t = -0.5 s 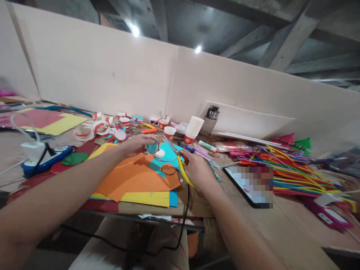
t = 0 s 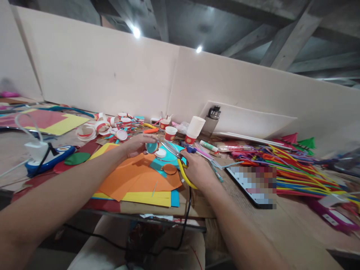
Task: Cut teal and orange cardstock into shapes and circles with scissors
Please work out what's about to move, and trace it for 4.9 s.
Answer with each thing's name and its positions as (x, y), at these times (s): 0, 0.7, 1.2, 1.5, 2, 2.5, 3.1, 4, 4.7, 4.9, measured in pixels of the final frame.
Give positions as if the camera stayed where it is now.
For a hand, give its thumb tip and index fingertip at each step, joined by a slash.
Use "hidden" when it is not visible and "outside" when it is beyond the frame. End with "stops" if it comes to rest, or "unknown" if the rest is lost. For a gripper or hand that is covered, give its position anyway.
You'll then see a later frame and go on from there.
scissors with yellow and red handles: (180, 160) (178, 161) (179, 161) (194, 150) (182, 158) (188, 156) (191, 150) (192, 148) (184, 161) (184, 161)
teal cardstock circle: (151, 147) (153, 149) (156, 147) (155, 150) (152, 144) (151, 169) stops
thin teal cardstock offcut loop: hidden hidden (166, 152) (169, 153) (169, 153) (169, 153) (176, 155) hidden hidden hidden
left hand: (158, 142)/(158, 142) (159, 143)/(159, 143) (160, 140)/(159, 143) (159, 145)/(159, 146) (157, 143)/(158, 140) (158, 165)/(162, 165) (179, 162)/(173, 160) (161, 207)/(171, 209) (155, 163)/(148, 162) (150, 163)/(147, 163)
right hand: (184, 163)/(180, 156) (181, 164)/(176, 160) (176, 165)/(172, 159) (186, 154)/(184, 151) (182, 161)/(179, 152) (186, 160)/(188, 154) (190, 155)/(189, 146) (187, 152)/(189, 146) (185, 167)/(187, 161) (184, 166)/(187, 160)

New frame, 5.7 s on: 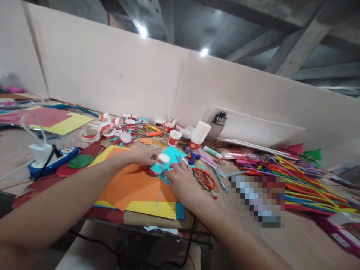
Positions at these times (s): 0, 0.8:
right hand: (169, 178)/(166, 177) (141, 228)/(144, 202)

